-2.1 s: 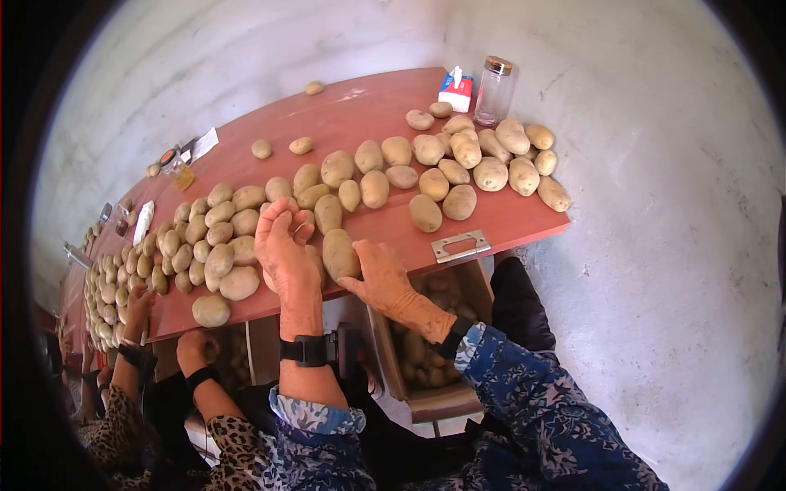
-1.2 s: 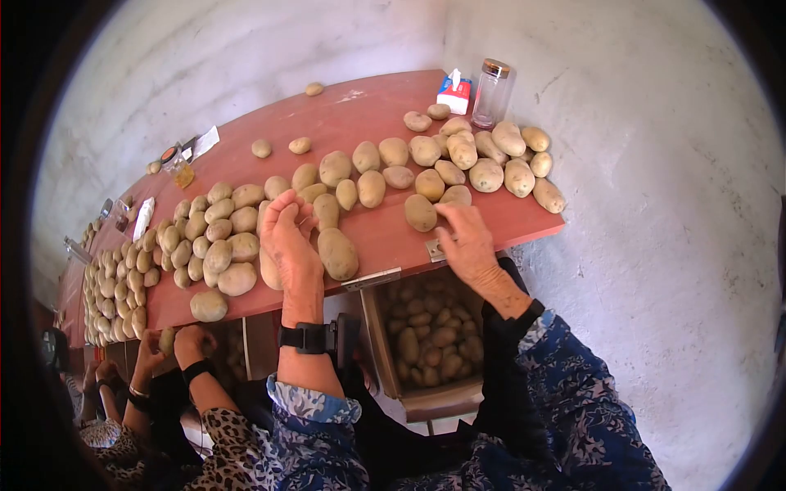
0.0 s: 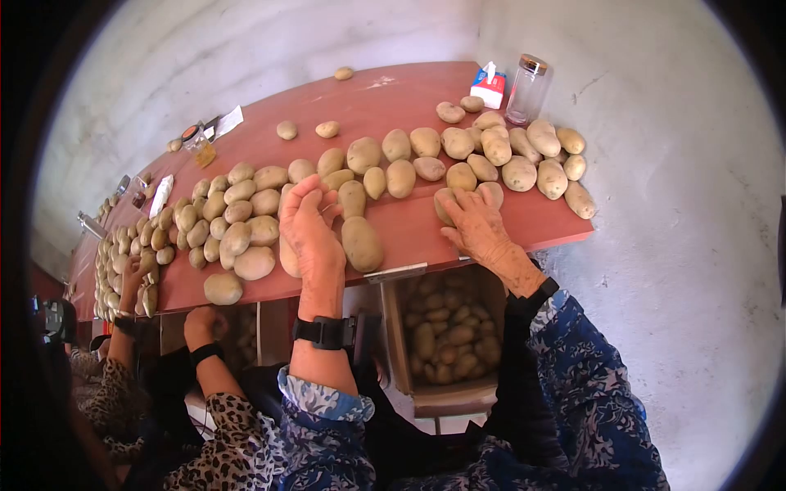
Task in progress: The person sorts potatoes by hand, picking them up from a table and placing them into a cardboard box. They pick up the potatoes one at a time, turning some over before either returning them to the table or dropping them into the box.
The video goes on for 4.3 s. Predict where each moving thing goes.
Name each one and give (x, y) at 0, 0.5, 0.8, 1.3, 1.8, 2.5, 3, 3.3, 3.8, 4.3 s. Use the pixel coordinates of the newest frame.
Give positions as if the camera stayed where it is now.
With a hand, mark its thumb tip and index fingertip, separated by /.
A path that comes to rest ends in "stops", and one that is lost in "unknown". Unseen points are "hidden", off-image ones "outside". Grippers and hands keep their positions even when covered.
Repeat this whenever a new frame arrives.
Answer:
oval brown potato: (446, 206) (421, 219) (384, 215) (377, 214) (391, 211) stops
round brown potato: (489, 195) (489, 195) (489, 195) (489, 195) (483, 199) (411, 254) (400, 252) (389, 257) (397, 263) (423, 243)
left hand: (313, 191)/(315, 178) (317, 189)/(320, 177) (323, 188)/(325, 176) (322, 189)/(325, 177) (313, 192)/(315, 179) (317, 191)/(319, 179) (314, 192)/(317, 180) (324, 185)/(330, 177) (345, 183)/(351, 174) (355, 176)/(359, 165)
right hand: (447, 229)/(443, 195) (429, 231)/(417, 209) (392, 230)/(387, 207) (388, 232)/(383, 209) (475, 217)/(479, 188) (422, 274)/(411, 245) (413, 275)/(405, 242) (411, 274)/(404, 240) (415, 271)/(409, 238) (426, 271)/(431, 232)

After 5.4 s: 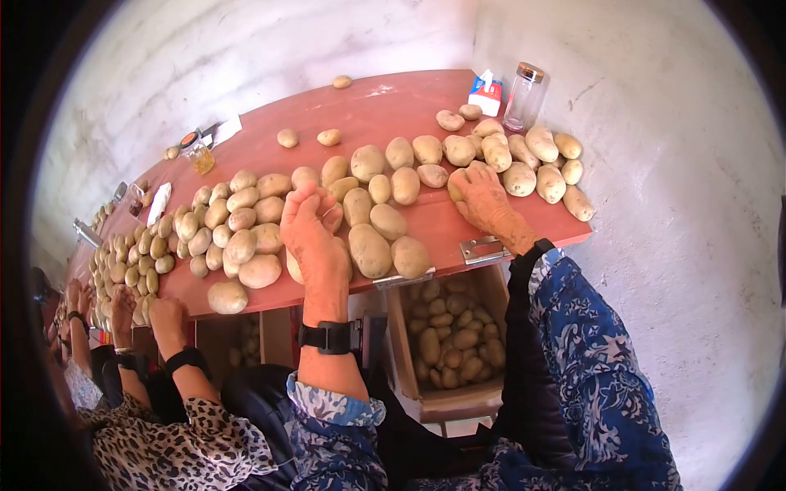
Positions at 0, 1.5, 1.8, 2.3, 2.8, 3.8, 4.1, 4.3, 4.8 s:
golden yellow potato: (461, 185) (426, 220) stops
small oblong tan potato: (480, 168) (480, 168) (480, 168) (479, 173) (469, 186) (445, 199) (445, 200) stops
left hand: (313, 195)/(312, 185) (320, 197)/(323, 185) (321, 198)/(322, 187) (323, 198)/(325, 185) (322, 198)/(323, 187) (334, 190)/(336, 179) (337, 191)/(339, 180) (326, 196)/(328, 185) (320, 201)/(322, 189)
right hand: (460, 198)/(459, 182) (440, 232)/(433, 201) (477, 204)/(472, 182) (481, 197)/(474, 191) (473, 200)/(471, 180) (447, 204)/(452, 193) (445, 202)/(453, 194) (454, 195)/(458, 184) (484, 162)/(491, 136)

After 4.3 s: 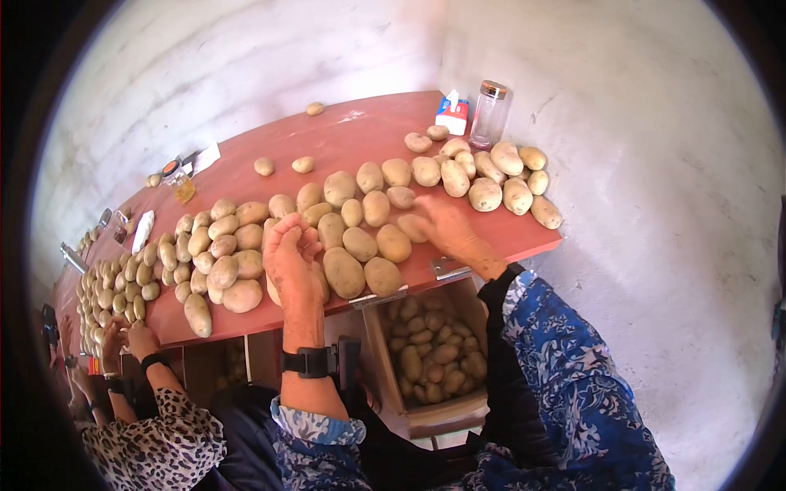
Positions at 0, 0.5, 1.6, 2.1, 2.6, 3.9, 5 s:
large yellowish potato: (454, 178) (450, 177) (421, 259) (419, 268) (420, 266) (422, 260) (422, 260)
left hand: (295, 228)/(297, 216) (290, 233)/(292, 221) (304, 227)/(307, 217) (306, 228)/(310, 217) (310, 229)/(315, 217) (311, 222)/(313, 211) (326, 219)/(331, 209)
right hand: (418, 219)/(423, 208) (449, 185)/(454, 159) (421, 272)/(423, 239) (419, 287)/(419, 250) (422, 281)/(425, 248) (441, 350)/(436, 339) (429, 354)/(425, 340)

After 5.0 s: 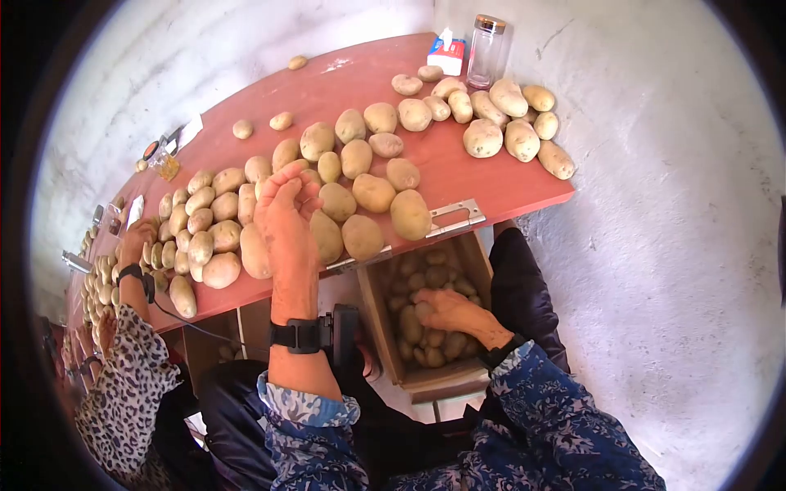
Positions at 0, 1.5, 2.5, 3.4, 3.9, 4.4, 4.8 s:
pinkish oval potato: (425, 311) (442, 192) (435, 196) stops
left hand: (292, 178)/(297, 167) (283, 189)/(285, 175) (281, 186)/(286, 172) (275, 182)/(284, 171) (274, 173)/(283, 161) (289, 177)/(296, 166) (299, 182)/(304, 168)
right hand: (425, 319)/(422, 302) (448, 188)/(445, 172) (441, 291)/(439, 282) (464, 303)/(464, 301) (471, 315)/(473, 313) (469, 337)/(458, 320) (469, 342)/(447, 319)

